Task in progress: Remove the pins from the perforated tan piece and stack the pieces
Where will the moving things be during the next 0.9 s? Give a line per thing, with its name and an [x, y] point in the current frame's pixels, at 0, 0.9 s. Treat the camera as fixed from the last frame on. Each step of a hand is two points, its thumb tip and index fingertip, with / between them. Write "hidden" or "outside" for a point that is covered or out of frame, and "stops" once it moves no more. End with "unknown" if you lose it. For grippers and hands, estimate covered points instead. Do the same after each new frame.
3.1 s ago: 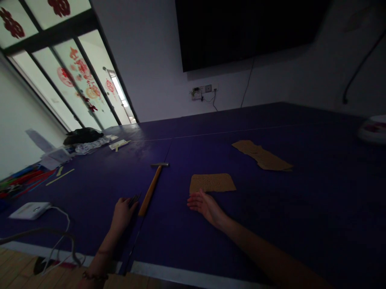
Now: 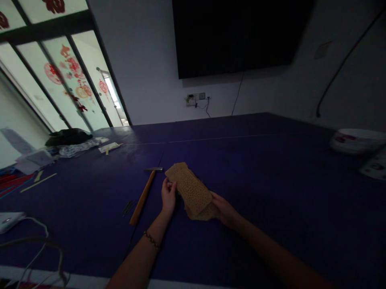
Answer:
long irregular tan piece: [191, 191] [197, 187]
left hand: [176, 182]/[169, 177] [193, 193]/[192, 185]

